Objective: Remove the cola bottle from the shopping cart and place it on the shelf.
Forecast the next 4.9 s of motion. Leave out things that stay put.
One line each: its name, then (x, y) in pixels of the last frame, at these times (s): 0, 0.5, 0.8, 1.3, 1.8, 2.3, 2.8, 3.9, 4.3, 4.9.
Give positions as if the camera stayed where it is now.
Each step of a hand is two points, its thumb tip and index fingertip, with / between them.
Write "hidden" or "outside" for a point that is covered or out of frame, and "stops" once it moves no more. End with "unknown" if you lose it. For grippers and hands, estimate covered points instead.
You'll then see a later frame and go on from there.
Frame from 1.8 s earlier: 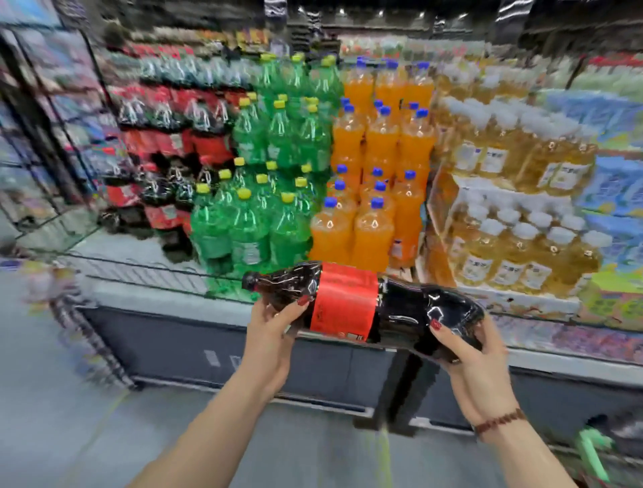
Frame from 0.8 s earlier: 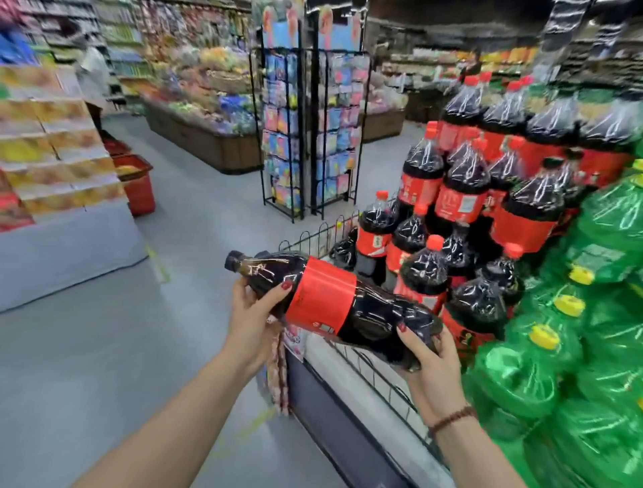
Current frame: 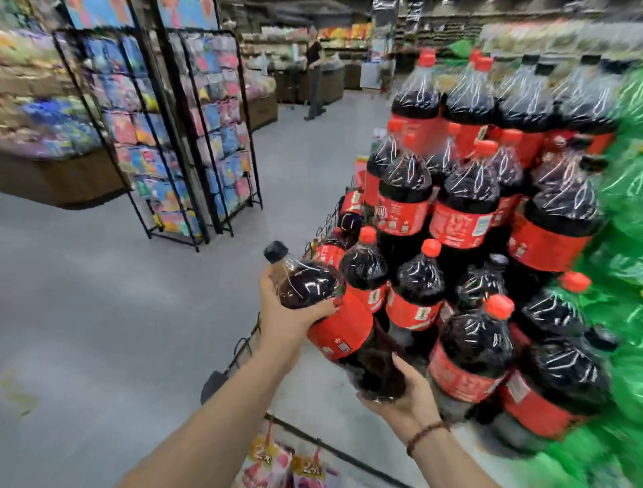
large cola bottle with black cap: (340, 325) (371, 317) (385, 322) (401, 328) (401, 337) (399, 335) (397, 330) hidden hidden hidden
left hand: (343, 310)/(293, 265) (397, 313)/(358, 266) (411, 327)/(375, 275) (393, 322)/(382, 287) (396, 389)/(382, 335) (399, 392)/(385, 334) (396, 384)/(385, 331) unknown
right hand: (381, 359)/(369, 356) (402, 364)/(397, 365) (395, 371)/(406, 346) (394, 354)/(429, 310) (403, 338)/(423, 315) (408, 286)/(413, 271) (405, 289)/(417, 267) unknown

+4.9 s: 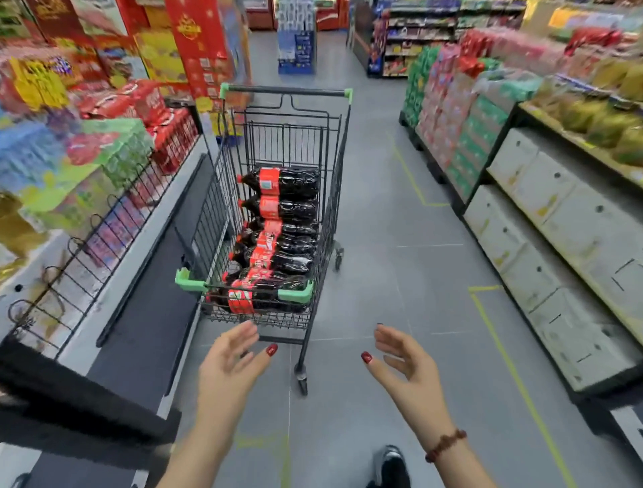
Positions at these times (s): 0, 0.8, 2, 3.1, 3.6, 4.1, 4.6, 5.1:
large cola bottle with red cap: (281, 182) (281, 182) (272, 178) (251, 182) (235, 203) (270, 410) hidden hidden
left hand: (271, 350)/(257, 323) (303, 197)/(291, 188) (282, 161)/(270, 184) (263, 164)/(250, 184) (271, 179)/(220, 211) (324, 326)/(253, 481) unknown
right hand: (362, 360)/(374, 332) (348, 190)/(348, 176) (289, 176)/(288, 171) (284, 185)/(267, 167) (297, 210)/(255, 184) (261, 294)/(176, 322) unknown

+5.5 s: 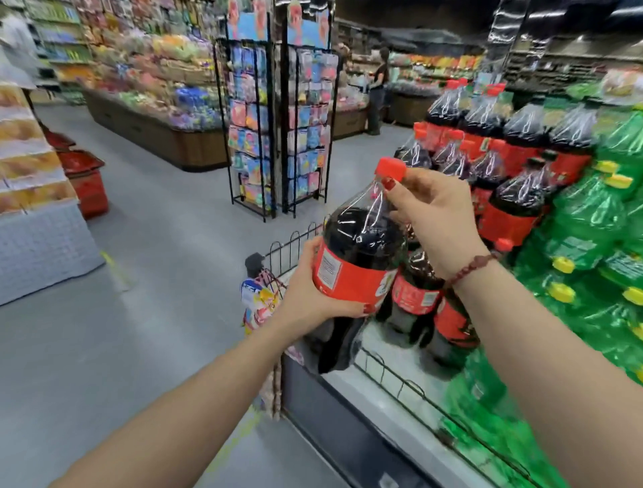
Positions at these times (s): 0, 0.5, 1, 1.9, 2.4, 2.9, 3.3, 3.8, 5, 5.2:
large cola bottle with red cap: (354, 272) (347, 210) (341, 236) (340, 239) (339, 242) (339, 242) hidden hidden hidden hidden
left hand: (366, 313)/(334, 246) (349, 237)/(336, 196) (344, 249)/(340, 225) (344, 262)/(342, 230) (323, 263)/(323, 244) (366, 372)/(379, 346) outside unknown
right hand: (380, 182)/(379, 180) (361, 161)/(361, 149) (349, 204)/(348, 199) (346, 207)/(350, 201) (348, 247)/(360, 234) (393, 415)/(419, 414) outside unknown

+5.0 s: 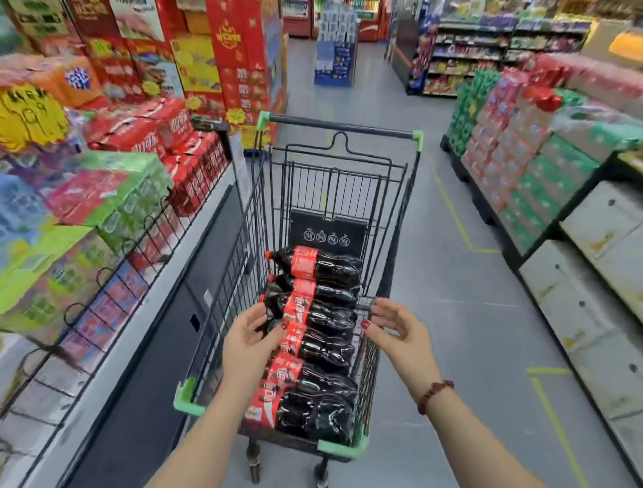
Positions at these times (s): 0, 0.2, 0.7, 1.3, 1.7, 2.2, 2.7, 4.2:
large cola bottle with red cap: (316, 265) (316, 265) (316, 265) (311, 263) (309, 264) (296, 262) (255, 263) hidden
left hand: (283, 326)/(267, 302) (288, 283)/(274, 270) (302, 248)/(286, 251) (310, 250)/(292, 266) (310, 249)/(291, 266) (297, 248)/(273, 272) (259, 263)/(223, 272) unknown
right hand: (362, 324)/(372, 301) (355, 279)/(362, 259) (335, 244)/(340, 233) (327, 272)/(337, 252) (333, 276)/(334, 253) (332, 273)/(323, 241) (323, 306)/(310, 240) unknown

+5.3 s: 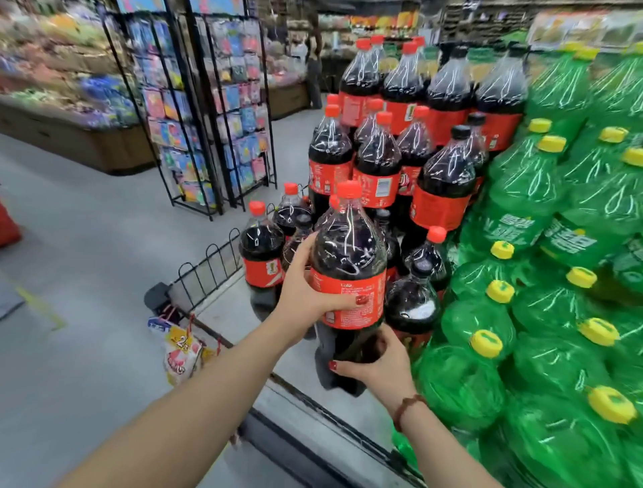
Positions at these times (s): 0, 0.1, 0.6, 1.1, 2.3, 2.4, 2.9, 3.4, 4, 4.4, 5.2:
large cola bottle with red cap: (349, 290) (347, 297) (349, 333) (332, 341) (362, 357) (362, 358) (360, 357) (363, 375) hidden hidden hidden
left hand: (361, 305)/(328, 238) (358, 311)/(328, 246) (352, 357)/(341, 293) (334, 371)/(338, 307) (367, 410)/(368, 345) (367, 410)/(369, 343) (358, 398)/(366, 345) outside unknown
right hand: (334, 372)/(359, 342) (332, 374)/(356, 340) (330, 397)/(355, 364) (363, 360)/(375, 326) (387, 316)/(391, 297) (388, 318)/(392, 295) (393, 334)/(405, 311) outside unknown

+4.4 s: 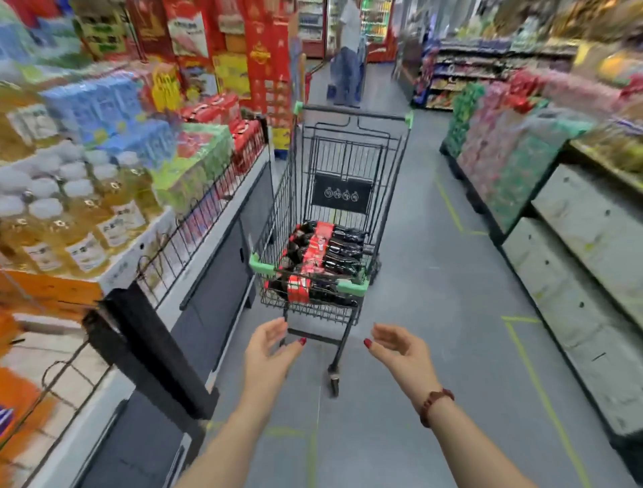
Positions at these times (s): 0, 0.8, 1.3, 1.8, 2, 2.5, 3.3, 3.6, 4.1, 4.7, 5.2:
large cola bottle with red cap: (309, 291) (309, 291) (309, 291) (317, 291) (313, 294) (313, 295) (313, 219) (314, 180) (300, 149) outside hidden
left hand: (302, 340)/(288, 320) (305, 244)/(294, 239) (306, 246)/(287, 257) (301, 261)/(281, 277) (297, 264)/(276, 292) (297, 265)/(279, 283) (306, 203)/(286, 201) (315, 169)/(273, 165) (300, 129)/(229, 104) unknown
right hand: (365, 343)/(370, 328) (353, 237)/(353, 229) (333, 248)/(334, 243) (327, 266)/(329, 262) (324, 274)/(328, 275) (321, 284)/(328, 280) (331, 236)/(334, 220) (337, 208)/(333, 187) (320, 196)/(293, 170) outside/(257, 460) unknown

